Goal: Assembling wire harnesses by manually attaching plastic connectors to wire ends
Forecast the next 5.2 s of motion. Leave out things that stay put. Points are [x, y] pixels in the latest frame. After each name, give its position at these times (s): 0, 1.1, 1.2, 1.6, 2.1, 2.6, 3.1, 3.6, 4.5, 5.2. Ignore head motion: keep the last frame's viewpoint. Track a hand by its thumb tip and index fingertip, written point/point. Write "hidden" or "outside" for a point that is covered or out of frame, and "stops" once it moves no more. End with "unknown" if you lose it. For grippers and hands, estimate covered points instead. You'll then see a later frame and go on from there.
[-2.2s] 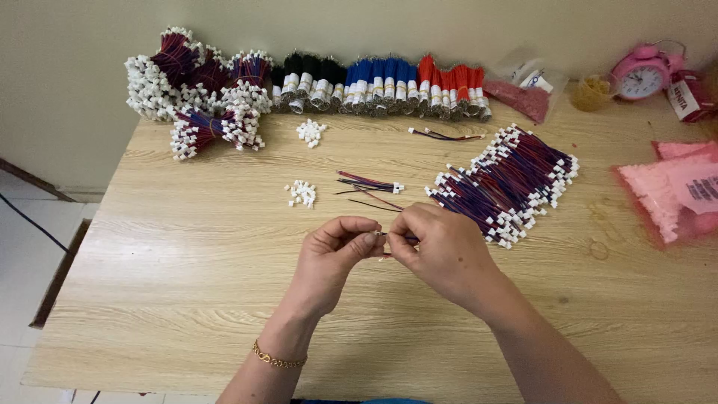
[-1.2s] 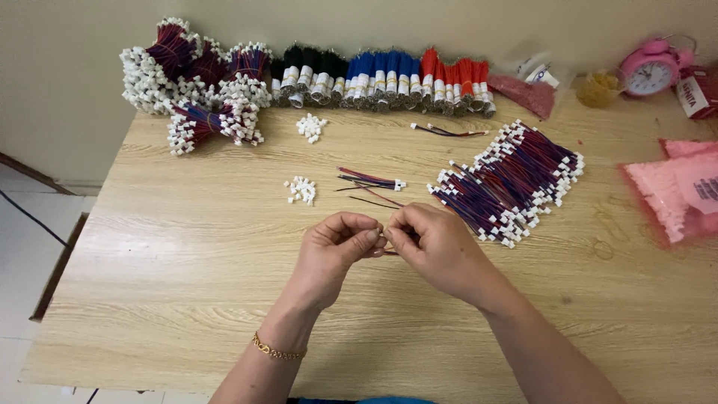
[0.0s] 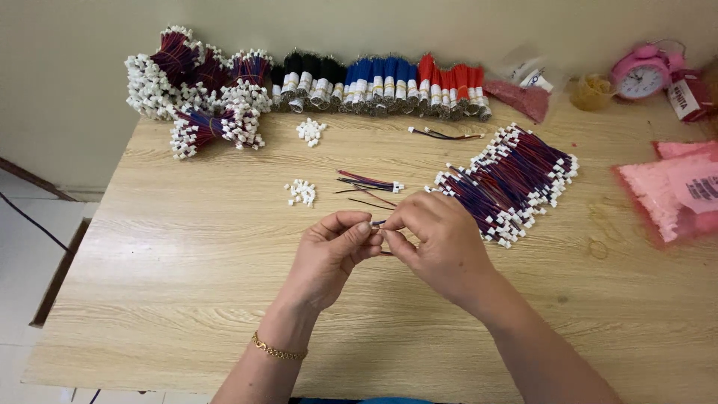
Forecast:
red, blue and black wire harness: [374, 200] [374, 200] [382, 198] [387, 199] [397, 220] [395, 234] [393, 227] [372, 238] [377, 230] [371, 228]
left hand: [364, 225]/[368, 218] [360, 247]/[362, 242] [355, 246]/[358, 241] [376, 221]/[374, 197] [372, 232]/[381, 232] [363, 250]/[366, 252] [351, 244]/[358, 250] [369, 244]/[371, 246] [371, 232]/[372, 230] [366, 230]/[367, 229]
right hand: [387, 228]/[393, 234] [415, 223]/[415, 215] [418, 218]/[421, 206] [400, 217]/[401, 212] [423, 220]/[415, 213] [436, 217]/[430, 210] [442, 215]/[439, 205] [383, 238]/[377, 239] [387, 234]/[386, 237] [381, 224]/[374, 221]

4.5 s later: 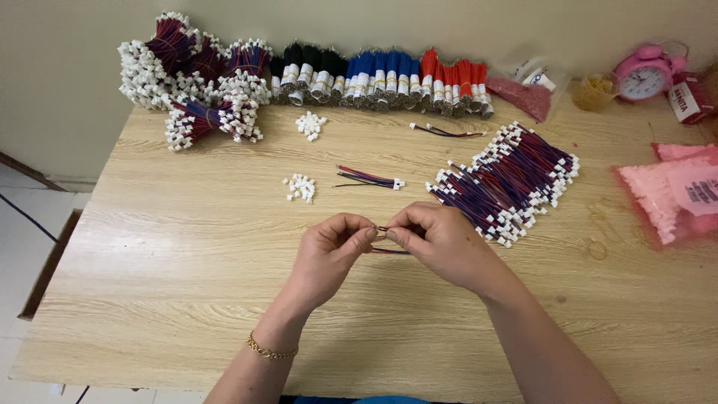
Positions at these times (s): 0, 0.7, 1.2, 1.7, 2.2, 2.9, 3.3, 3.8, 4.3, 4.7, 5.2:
red, blue and black wire harness: [383, 229] [378, 227] [367, 229] [373, 230] [376, 219] [374, 229] [382, 243] stops
small white plastic connector: hidden hidden hidden hidden hidden [311, 199] [363, 237] [368, 240] stops
left hand: [374, 230]/[374, 228] [369, 228]/[369, 227] [359, 227]/[362, 228] [362, 225]/[366, 228] [294, 206]/[285, 199] [308, 203]/[312, 203] [354, 227]/[365, 229] [358, 239]/[369, 231] stops
right hand: [390, 232]/[388, 235] [384, 222]/[377, 219] [373, 227]/[375, 232] [378, 229]/[382, 233] [378, 226]/[376, 227] [377, 231]/[379, 235] [388, 248]/[390, 250] stops

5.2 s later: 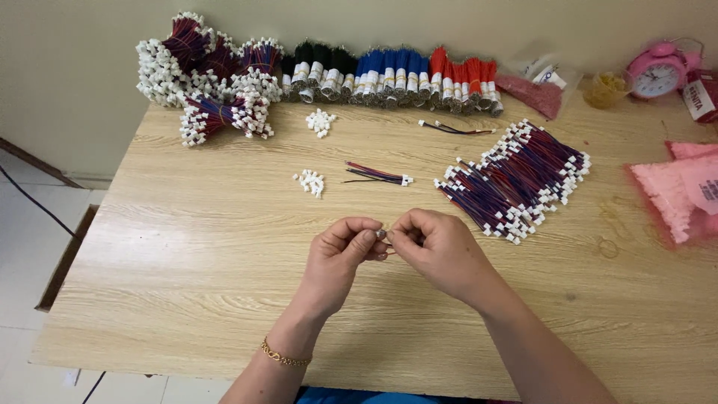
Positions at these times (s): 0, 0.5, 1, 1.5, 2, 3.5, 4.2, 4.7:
left hand: [371, 232]/[379, 226] [374, 232]/[381, 227] [373, 230]/[381, 225] [373, 228]/[380, 224] [370, 227]/[377, 223] [368, 217]/[375, 213] [370, 220]/[378, 216] [369, 224]/[377, 219]
right hand: [392, 240]/[397, 246] [396, 238]/[398, 242] [396, 234]/[397, 240] [395, 234]/[397, 238] [395, 234]/[395, 242] [391, 222]/[395, 223] [388, 218]/[393, 225] [388, 223]/[392, 234]

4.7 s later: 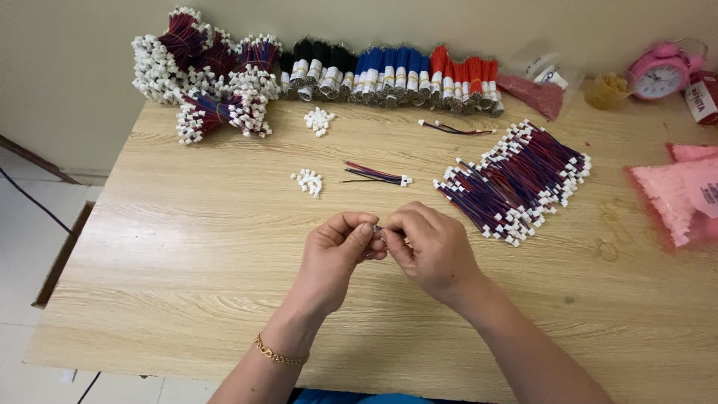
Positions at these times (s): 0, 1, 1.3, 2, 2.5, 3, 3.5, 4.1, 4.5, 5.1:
red, blue and black wire harness: [384, 229] [385, 220] [385, 218] [390, 220] [397, 220] [398, 219] [402, 221] [402, 221] [401, 222] [392, 203]
small white plastic connector: [376, 229] [377, 223] [378, 221] [383, 226] [383, 223] [378, 222] [384, 227] [385, 227] [377, 218] [366, 206]
left hand: [367, 226]/[375, 221] [374, 219]/[376, 211] [368, 221]/[373, 212] [376, 224]/[383, 218] [376, 221]/[383, 216] [369, 220]/[376, 213] [375, 223]/[383, 219] [375, 225]/[384, 220] [379, 223]/[386, 218] [358, 208]/[363, 195]
right hand: [386, 226]/[390, 237] [390, 223]/[397, 228] [389, 224]/[389, 228] [393, 227]/[394, 233] [399, 227]/[400, 236] [400, 228]/[402, 233] [399, 231]/[404, 236] [398, 228]/[403, 237] [393, 224]/[397, 232] [413, 226]/[407, 217]

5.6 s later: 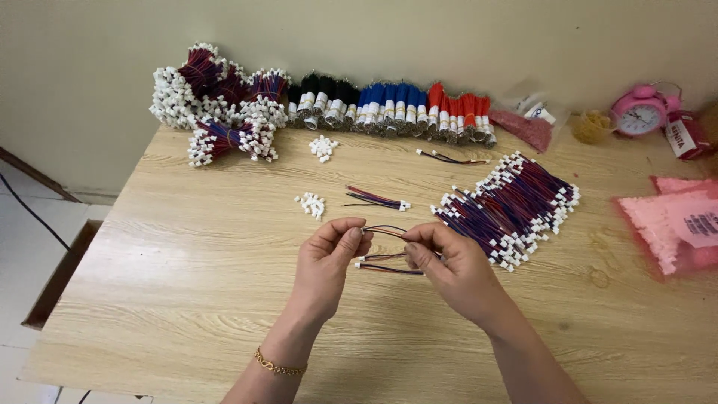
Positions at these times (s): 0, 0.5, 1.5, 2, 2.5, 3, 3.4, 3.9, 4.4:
red, blue and black wire harness: [387, 230] [391, 232] [386, 231] [387, 238] [388, 239] [389, 243] [388, 247] [385, 255] [385, 255]
red, blue and black wire harness: [376, 198] [376, 198] [376, 198] [376, 198] [376, 198] [376, 198] [376, 198] [376, 198] [396, 204]
small white plastic connector: [363, 230] [361, 229] [365, 232] [370, 236] [374, 241] [378, 246] hidden hidden hidden
left hand: [356, 230]/[362, 222] [354, 229]/[361, 220] [359, 232]/[366, 226] [363, 235]/[370, 228] [368, 241]/[375, 234] [372, 245]/[381, 238] [376, 248]/[384, 243] [357, 237]/[356, 225] [394, 210]/[394, 202]
right hand: [408, 248]/[404, 244] [423, 240]/[417, 230] [386, 250]/[388, 248] [393, 248]/[391, 248] [393, 246]/[394, 250] [396, 244]/[400, 254] [393, 244]/[396, 253] [426, 243]/[424, 228] [461, 225]/[460, 220]

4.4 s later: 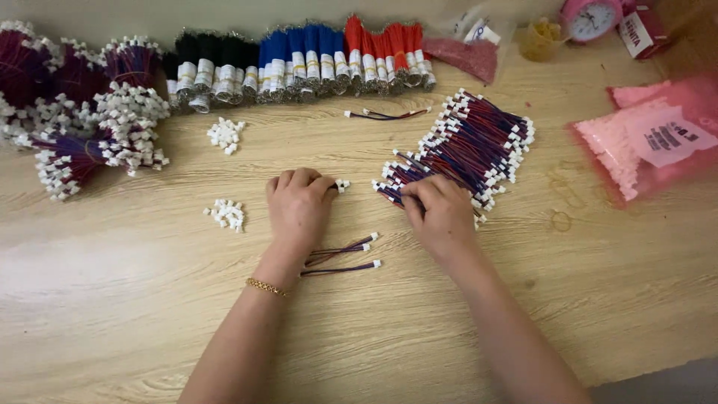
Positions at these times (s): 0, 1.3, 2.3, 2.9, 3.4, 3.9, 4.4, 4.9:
red, blue and black wire harness: [333, 185] [317, 260] [310, 262] [309, 245] [304, 243] [306, 275] [312, 280] [313, 279]
small white plastic connector: hidden hidden hidden hidden hidden [296, 260] [301, 278] [304, 280]
left hand: [333, 192]/[330, 184] [305, 265]/[310, 264] [291, 267]/[294, 268] [189, 223]/[181, 211] [201, 209]/[199, 206] [285, 259]/[298, 248] [288, 278]/[301, 264] [296, 278]/[306, 268]
right hand: [408, 199]/[405, 194] [325, 258]/[327, 246] [321, 259]/[315, 256] [314, 246]/[313, 250] [308, 245]/[311, 249] [308, 274]/[317, 277] [314, 289]/[324, 295] [313, 289]/[322, 294]

